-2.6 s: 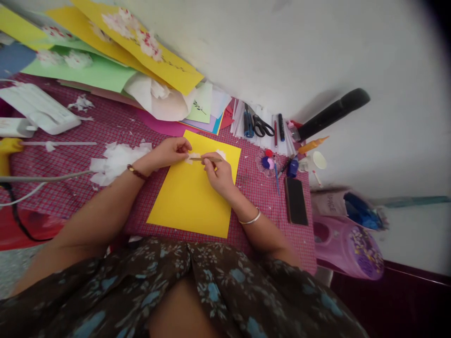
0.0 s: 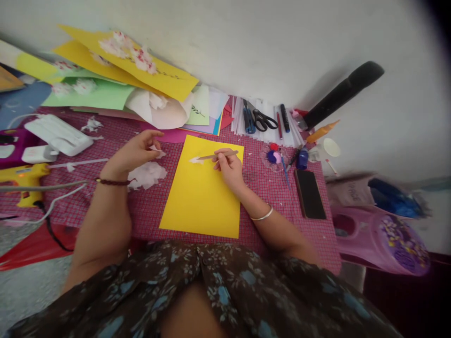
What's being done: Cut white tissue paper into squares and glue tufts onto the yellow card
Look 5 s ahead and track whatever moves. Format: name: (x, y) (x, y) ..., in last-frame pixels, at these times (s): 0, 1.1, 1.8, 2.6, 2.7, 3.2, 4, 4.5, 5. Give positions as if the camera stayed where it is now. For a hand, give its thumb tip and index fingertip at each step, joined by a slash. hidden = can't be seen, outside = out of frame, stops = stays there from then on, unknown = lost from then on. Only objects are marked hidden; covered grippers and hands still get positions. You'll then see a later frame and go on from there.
thin wooden stick: (218, 155) (215, 157) (220, 156) (213, 161) (213, 162) (228, 154) (229, 154) (226, 154) (219, 153)
white tissue square: (157, 150) (182, 155) (197, 161) (198, 160) (198, 160) hidden hidden hidden hidden
white tissue square: hidden hidden (152, 148) (152, 148) (152, 148) (152, 148) (148, 144) (191, 145) hidden
left hand: (163, 153)/(165, 139) (181, 154)/(179, 154) (195, 158)/(194, 159) (191, 152)/(194, 152) (190, 152)/(193, 151) (141, 135)/(141, 136) (145, 144)/(143, 144) (185, 145)/(182, 141) unknown
right hand: (220, 152)/(216, 154) (216, 154)/(212, 155) (224, 153)/(218, 154) (207, 161)/(202, 163) (204, 163)/(200, 165) (231, 146)/(227, 150) (232, 148)/(228, 152) (227, 147)/(223, 153) (220, 146)/(216, 150)

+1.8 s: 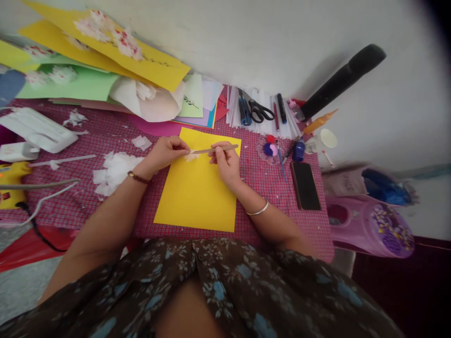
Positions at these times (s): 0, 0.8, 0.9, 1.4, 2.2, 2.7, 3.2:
thin wooden stick: (214, 149) (207, 155) (208, 157) (223, 147) (223, 148) (220, 148) (214, 147)
white tissue square: (142, 143) (142, 143) (142, 143) (142, 143) (137, 139) (183, 139) hidden
left hand: (189, 152)/(188, 153) (184, 146)/(187, 146) (183, 146)/(186, 145) (129, 129)/(129, 130) (134, 139)/(132, 139) (177, 139)/(173, 135) unknown
right hand: (218, 146)/(212, 147) (200, 155)/(196, 158) (198, 157)/(194, 159) (226, 139)/(222, 144) (226, 141)/(223, 146) (221, 140)/(217, 146) (214, 140)/(211, 144)

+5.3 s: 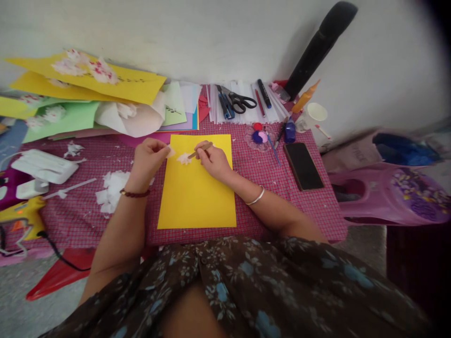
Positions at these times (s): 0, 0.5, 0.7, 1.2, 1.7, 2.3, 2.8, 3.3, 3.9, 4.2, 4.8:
thin wooden stick: (200, 150) (208, 146) (205, 150) (203, 149) (207, 149) (201, 155) (209, 146) (204, 154) (205, 154) (206, 154) (208, 151)
white tissue square: hidden (170, 155) (167, 156) (177, 160) (187, 161) (185, 158) hidden hidden hidden hidden hidden
right hand: (196, 148)/(194, 152) (208, 139)/(204, 145) (202, 144)/(200, 150) (200, 145)/(197, 150) (206, 142)/(203, 148) (193, 156)/(189, 159) (210, 138)/(208, 145) (201, 146)/(202, 153) (199, 149)/(202, 155) (200, 148)/(202, 154) (203, 146)/(202, 150)

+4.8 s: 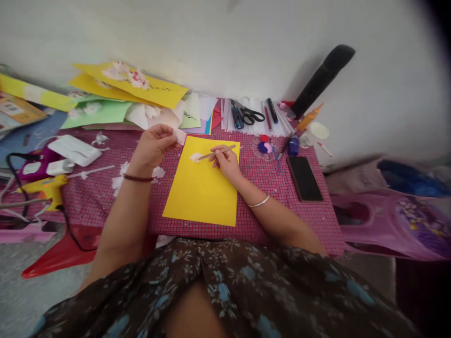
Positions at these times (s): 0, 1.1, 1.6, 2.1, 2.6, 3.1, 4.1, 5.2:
white tissue square: (180, 136) (187, 156) (187, 157) (191, 160) (196, 157) (196, 155) hidden hidden
left hand: (177, 140)/(172, 136) (184, 157)/(185, 155) (185, 158)/(185, 157) (189, 160)/(189, 159) (193, 157)/(192, 155) (192, 154)/(192, 153) (107, 172)/(106, 174) (122, 193)/(120, 198)
right hand: (214, 147)/(212, 151) (213, 146)/(210, 153) (210, 146)/(208, 152) (213, 144)/(209, 149) (217, 144)/(211, 149) (204, 156)/(198, 159) (214, 148)/(212, 154) (213, 151)/(212, 156)

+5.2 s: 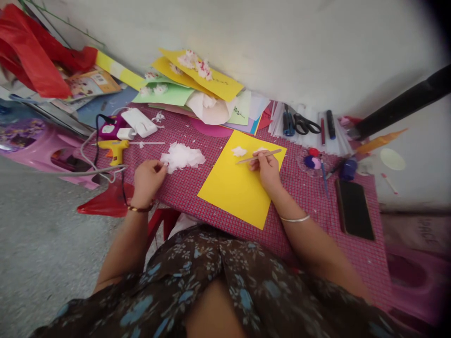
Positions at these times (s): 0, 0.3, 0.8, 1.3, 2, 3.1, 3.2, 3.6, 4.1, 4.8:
white tissue square: (168, 166) (168, 146) (222, 127) (228, 142) (228, 147) (236, 153) (236, 153) (237, 152) hidden hidden
left hand: (167, 166)/(165, 170) (169, 145)/(165, 149) (228, 132)/(223, 132) (231, 143)/(229, 144) (230, 149)/(226, 148) (235, 152)/(232, 152) (235, 151)/(232, 152) (234, 146)/(233, 150) (231, 147)/(233, 145) (167, 163)/(166, 155)
right hand: (259, 151)/(255, 155) (258, 150)/(259, 155) (254, 152)/(253, 154) (255, 151)/(251, 152) (254, 153)/(250, 154) (257, 151)/(251, 153) (252, 152)/(247, 154) (246, 158)/(239, 157) (261, 151)/(254, 153) (266, 146)/(261, 154)

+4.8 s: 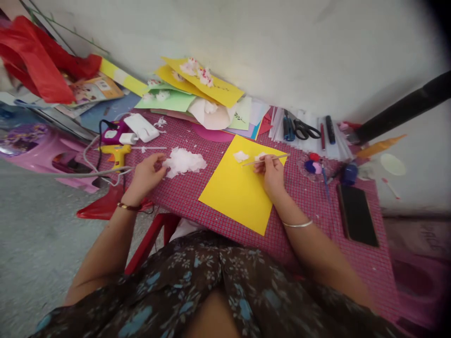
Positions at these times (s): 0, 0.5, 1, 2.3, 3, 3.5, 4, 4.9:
white tissue square: (166, 163) (158, 155) (229, 135) (234, 151) (235, 158) (233, 154) (235, 157) (242, 158)
left hand: (168, 168)/(168, 160) (158, 159)/(157, 154) (232, 138)/(227, 133) (232, 150)/(228, 151) (235, 160)/(232, 160) (232, 152)/(228, 154) (234, 157)/(232, 158) (240, 157)/(236, 156)
right hand: (267, 152)/(262, 159) (266, 153)/(262, 159) (257, 156)/(257, 161) (256, 150)/(258, 156) (255, 146)/(256, 153) (256, 149)/(256, 156) (254, 148)/(254, 154) (265, 146)/(263, 154)

